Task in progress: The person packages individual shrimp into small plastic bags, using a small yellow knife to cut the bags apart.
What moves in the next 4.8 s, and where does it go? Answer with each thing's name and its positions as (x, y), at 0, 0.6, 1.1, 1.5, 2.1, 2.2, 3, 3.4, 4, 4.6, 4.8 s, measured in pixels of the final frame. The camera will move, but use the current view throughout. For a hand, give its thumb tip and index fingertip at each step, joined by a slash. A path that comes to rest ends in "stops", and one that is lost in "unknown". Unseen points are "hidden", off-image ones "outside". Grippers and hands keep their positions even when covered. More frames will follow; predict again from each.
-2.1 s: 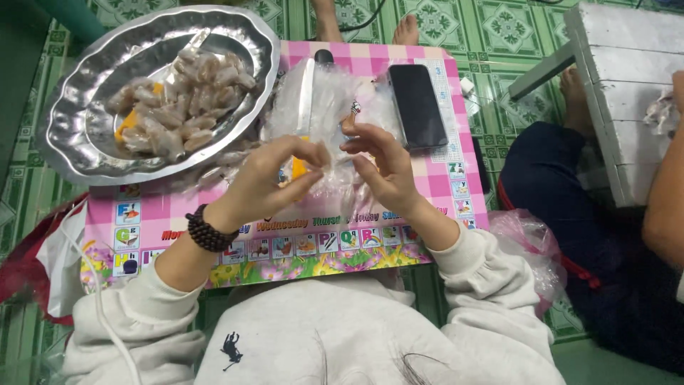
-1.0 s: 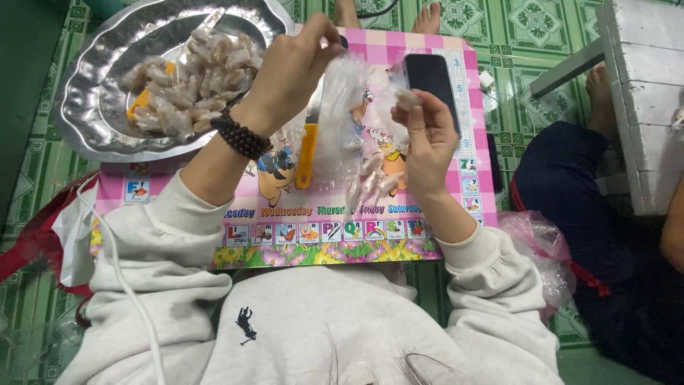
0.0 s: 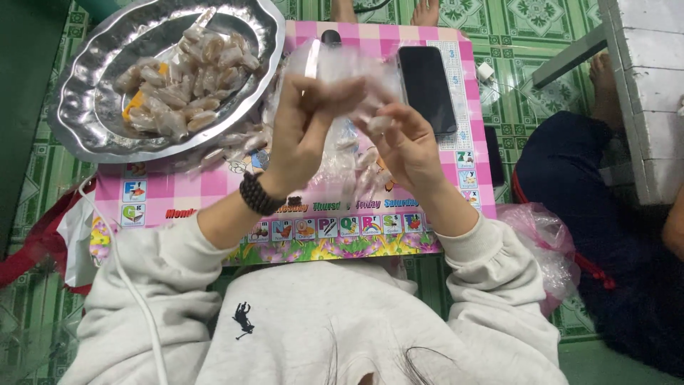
peeled shrimp piece: (379, 124) (342, 141) (357, 141) (348, 142) (346, 138) (347, 140) (339, 118) (335, 113) (341, 142) (342, 149) (347, 154)
small clear plastic wrapper: (351, 77) (331, 138) (337, 145) (338, 140) (344, 138) (344, 140) (341, 118) (337, 113) (341, 142) (342, 149) (347, 154)
left hand: (340, 105)/(329, 95) (338, 151)/(345, 130) (348, 172)/(351, 121) (334, 146)/(317, 96) (343, 143)/(342, 141) (344, 139)/(342, 137) (326, 127)/(330, 113) (325, 126)/(322, 92) (337, 154)/(346, 119) (346, 157)/(329, 157) (345, 158)/(336, 163)
right hand: (391, 130)/(385, 114) (352, 142)/(355, 130) (359, 138)/(365, 137) (356, 144)/(354, 133) (354, 139)/(355, 133) (357, 138)/(355, 133) (351, 156)/(345, 116) (351, 157)/(345, 118) (358, 140)/(346, 130) (349, 140)/(336, 143) (352, 149)/(340, 155)

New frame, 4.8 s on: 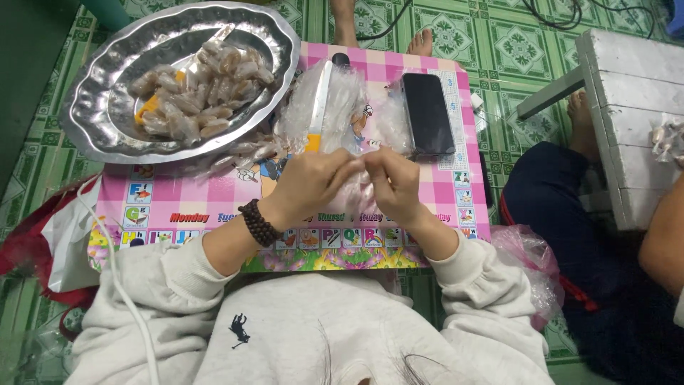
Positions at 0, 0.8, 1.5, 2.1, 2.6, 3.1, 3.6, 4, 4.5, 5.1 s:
small clear plastic wrapper: hidden hidden hidden hidden hidden hidden hidden hidden (330, 136) (370, 159)
left hand: (358, 166)/(347, 170) (354, 161)/(337, 164) (359, 164)/(349, 158) (352, 159)/(350, 166) (352, 165)/(341, 169) (293, 105)/(291, 101) (306, 114)/(287, 88) (307, 117)/(289, 98) (338, 153)/(345, 125) (359, 195)/(379, 174)
right hand: (365, 158)/(352, 163) (362, 154)/(349, 151) (370, 151)/(356, 162) (370, 151)/(359, 154) (369, 141)/(371, 168) (358, 153)/(374, 165) (364, 148)/(368, 147) (360, 152)/(363, 152) (356, 150)/(355, 149) (409, 135)/(358, 125)

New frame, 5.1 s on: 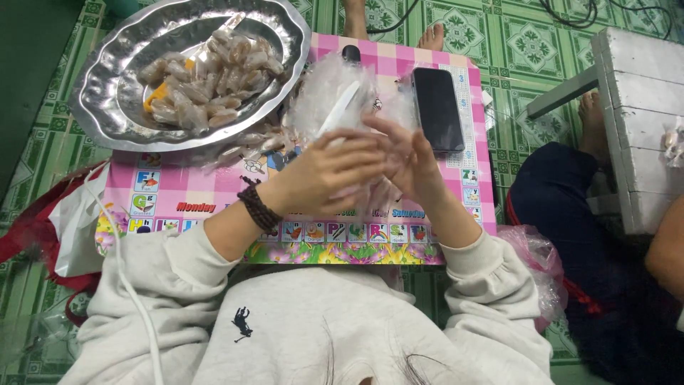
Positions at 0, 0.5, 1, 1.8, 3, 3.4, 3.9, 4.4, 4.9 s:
small clear plastic wrapper: (379, 155) (363, 140) (374, 143) (382, 143) (375, 160) (356, 156) (367, 156) (376, 155) (378, 156)
peeled shrimp piece: hidden hidden hidden hidden (366, 159) (352, 154) (364, 154) stops
left hand: (368, 191)/(389, 170) (354, 149)/(358, 127) (369, 169)/(375, 147) (233, 119)/(223, 108) (362, 161)/(363, 160) (354, 155)/(360, 139) (349, 153)/(366, 155) (351, 145)/(363, 144) (351, 142)/(361, 146)
right hand: (420, 132)/(367, 120) (378, 156)/(368, 111) (369, 152)/(375, 103) (401, 128)/(378, 108) (393, 137)/(353, 135) (364, 156)/(349, 130) (374, 149)/(358, 117) (371, 173)/(368, 108) (365, 180)/(376, 108)

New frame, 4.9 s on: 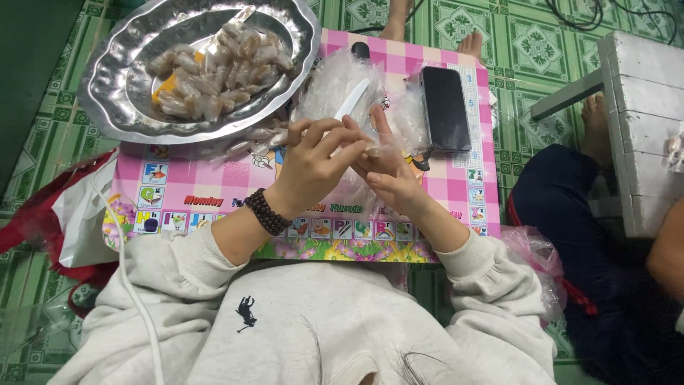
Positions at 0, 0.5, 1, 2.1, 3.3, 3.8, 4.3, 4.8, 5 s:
small clear plastic wrapper: (383, 153) (386, 138) (385, 145) (372, 159) (379, 164) (380, 159) stops
peeled shrimp piece: (372, 152) (375, 140) (376, 146) (372, 159) (379, 164) (380, 159) stops
left hand: (356, 138)/(366, 142) (352, 136)/(367, 122) (346, 146)/(368, 128) (370, 170)/(347, 166) (365, 160)/(361, 185) (364, 165)/(366, 185) (369, 169)/(379, 158) stops
right hand: (368, 177)/(381, 105) (380, 171)/(372, 113) (379, 156)/(375, 111) (381, 148)/(384, 186) (390, 155)/(385, 166) (396, 155)/(394, 171) (396, 138)/(394, 182) (393, 135)/(384, 174) (391, 132)/(388, 173)

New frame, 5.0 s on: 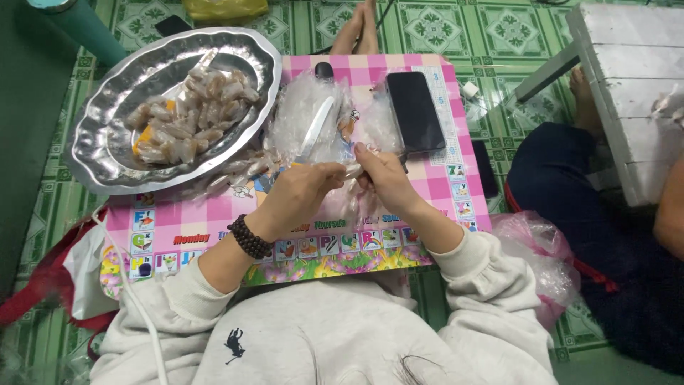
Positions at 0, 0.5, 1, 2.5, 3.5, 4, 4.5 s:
left hand: (339, 179)/(345, 166) (334, 178)/(339, 180) (332, 176)/(346, 166) (338, 168)/(330, 173) (292, 125)/(279, 123) (285, 102)/(283, 111) (315, 106)/(279, 87)
right hand: (360, 143)/(364, 182) (352, 167)/(361, 199) (359, 151)/(375, 192) (357, 153)/(351, 182) (355, 148)/(352, 142) stops

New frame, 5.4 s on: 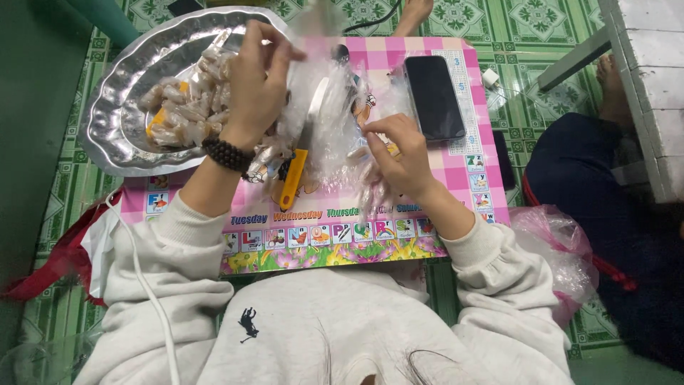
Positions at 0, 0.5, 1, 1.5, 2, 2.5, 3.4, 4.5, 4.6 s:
small clear plastic wrapper: (313, 37) (327, 120) (343, 139) (337, 138) (353, 137) (350, 140) (362, 136) (361, 142) (360, 141)
peeled shrimp piece: hidden hidden hidden (285, 114) (344, 145) (346, 144) (355, 142) (352, 148) (352, 147)
left hand: (286, 46)/(284, 47) (296, 88)/(296, 67) (243, 65)/(225, 61) (303, 111)/(304, 98) (360, 170)/(362, 152) (342, 146)/(344, 141) (342, 141)/(348, 134) (345, 147)/(327, 153) (344, 146)/(329, 152)
right hand: (370, 140)/(365, 132) (371, 130)/(357, 125) (374, 129)/(369, 121) (374, 128)/(371, 124) (372, 125)/(367, 129) (366, 142)/(357, 119) (364, 129)/(366, 114) stops

